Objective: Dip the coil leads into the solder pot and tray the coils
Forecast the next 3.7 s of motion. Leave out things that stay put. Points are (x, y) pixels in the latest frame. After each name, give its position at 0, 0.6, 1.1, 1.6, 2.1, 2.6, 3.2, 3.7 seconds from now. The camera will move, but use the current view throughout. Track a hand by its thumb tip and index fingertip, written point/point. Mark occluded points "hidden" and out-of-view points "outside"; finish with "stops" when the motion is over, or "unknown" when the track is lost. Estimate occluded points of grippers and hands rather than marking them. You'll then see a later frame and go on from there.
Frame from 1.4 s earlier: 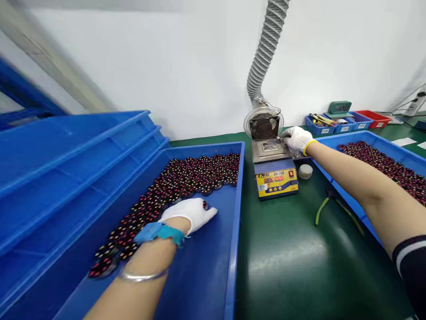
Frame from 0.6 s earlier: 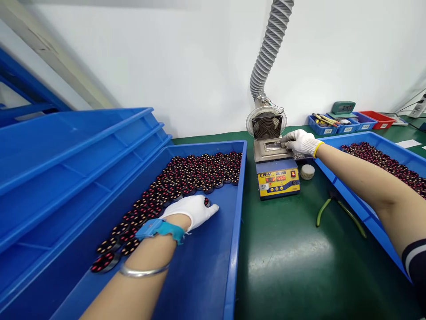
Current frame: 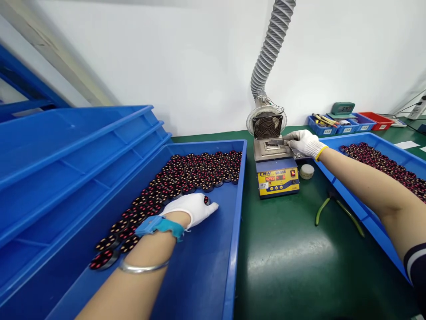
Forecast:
flat metal scraper: (278, 142) (277, 144) (277, 142) (277, 143) (282, 142) (287, 138) (284, 143) (278, 141)
right hand: (289, 144)/(284, 141) (287, 147)/(282, 143) (287, 146)/(283, 142) (287, 146)/(282, 142) (291, 145)/(285, 141) (293, 140)/(291, 137) (291, 140)/(290, 143) (281, 141)/(280, 142)

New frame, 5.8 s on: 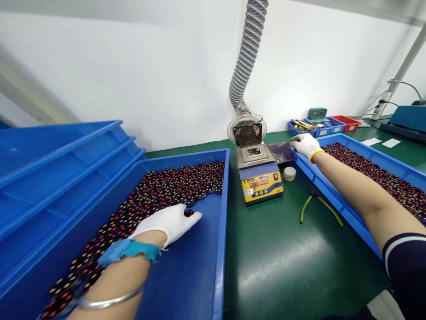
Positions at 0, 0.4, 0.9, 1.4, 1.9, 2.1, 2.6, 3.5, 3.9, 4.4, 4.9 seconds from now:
flat metal scraper: (286, 144) (283, 150) (263, 173) stops
round black coil with red windings: (189, 213) (189, 215) (198, 193) (249, 201) (260, 204) (261, 207) (255, 208) (262, 205) stops
left hand: (201, 212)/(187, 219) (199, 217)/(189, 219) (195, 188)/(197, 187) (244, 200)/(250, 188) (257, 203)/(259, 195) (264, 205)/(260, 200) (267, 214)/(252, 198) (267, 216)/(247, 202) (257, 206)/(249, 223) (273, 215)/(255, 230) (246, 202)/(246, 222)
right hand: (291, 144)/(290, 142) (289, 150)/(287, 147) (275, 174)/(268, 170) (262, 220)/(255, 197) (262, 213)/(255, 199) (265, 216)/(255, 203) (271, 199)/(265, 200) (266, 204)/(258, 194) (266, 200)/(259, 191) stops

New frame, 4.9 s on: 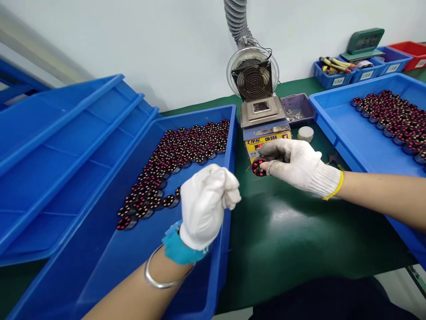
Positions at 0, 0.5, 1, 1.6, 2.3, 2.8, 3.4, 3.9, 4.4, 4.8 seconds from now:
round black coil with red windings: (260, 167) (261, 162) (260, 161) (268, 128) (259, 95) (258, 93) (238, 149) (252, 121) (261, 95) (261, 99)
left hand: (225, 170)/(234, 191) (255, 184)/(250, 208) (242, 169)/(245, 179) (282, 197)/(272, 210) (284, 208)/(275, 213) (285, 203)/(278, 208) (246, 158)/(247, 159) (252, 162)/(256, 158) (259, 164)/(262, 165) (260, 165)/(263, 167)
right hand: (261, 166)/(257, 154) (262, 162)/(258, 149) (260, 160)/(258, 148) (271, 126)/(268, 111) (259, 100)/(258, 89) (259, 99)/(257, 86) (237, 148)/(232, 133) (251, 125)/(249, 118) (259, 98)/(263, 94) (260, 99)/(262, 94)

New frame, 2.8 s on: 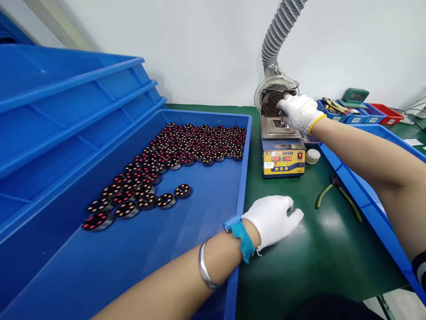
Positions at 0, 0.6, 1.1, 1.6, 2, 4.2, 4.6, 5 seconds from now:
round black coil with red windings: (282, 114) (265, 157) (278, 135) (283, 116) (282, 119) hidden hidden hidden
round black coil with copper windings: (183, 191) (183, 191) (183, 191) (183, 191) (183, 191) (232, 159) (254, 178) (253, 184)
left hand: (303, 213)/(291, 219) (278, 166)/(274, 167) (281, 170)/(280, 168) (286, 173)/(285, 175) (287, 174)/(286, 176) (271, 172)/(261, 161) (288, 185)/(275, 168) (291, 188)/(283, 170)
right hand: (282, 119)/(282, 108) (267, 156)/(261, 141) (278, 139)/(275, 132) (283, 118)/(284, 115) (283, 119)/(283, 115) (314, 205)/(305, 194) (282, 209)/(274, 196) (289, 200)/(274, 186)

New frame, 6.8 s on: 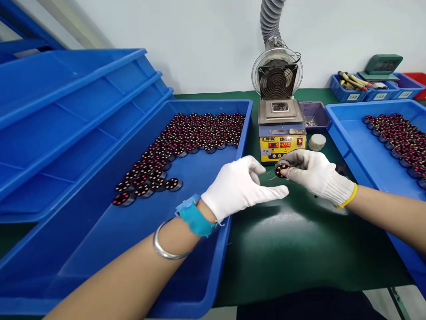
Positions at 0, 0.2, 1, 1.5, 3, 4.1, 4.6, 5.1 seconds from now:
round black coil with copper windings: (282, 169) (280, 168) (282, 161) (287, 151) (272, 106) (282, 101) (283, 102) hidden
left hand: (285, 192)/(263, 179) (283, 175)/(271, 188) (284, 174)/(275, 188) (283, 170)/(278, 180) (277, 159)/(273, 157) (274, 160)/(274, 165) (275, 162)/(275, 167) (277, 161)/(275, 167)
right hand: (280, 173)/(280, 167) (280, 174)/(277, 168) (280, 161)/(283, 158) (285, 150)/(287, 145) (270, 107)/(277, 106) (284, 100)/(285, 100) (284, 102)/(286, 100) unknown

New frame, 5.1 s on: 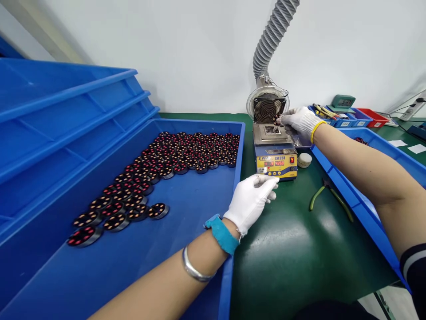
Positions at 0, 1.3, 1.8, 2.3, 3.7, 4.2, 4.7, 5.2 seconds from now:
round black coil with copper windings: hidden (407, 208) outside hidden hidden hidden hidden hidden
round black coil with copper windings: (158, 211) hidden hidden hidden (246, 198) (245, 200) (258, 197) (267, 188)

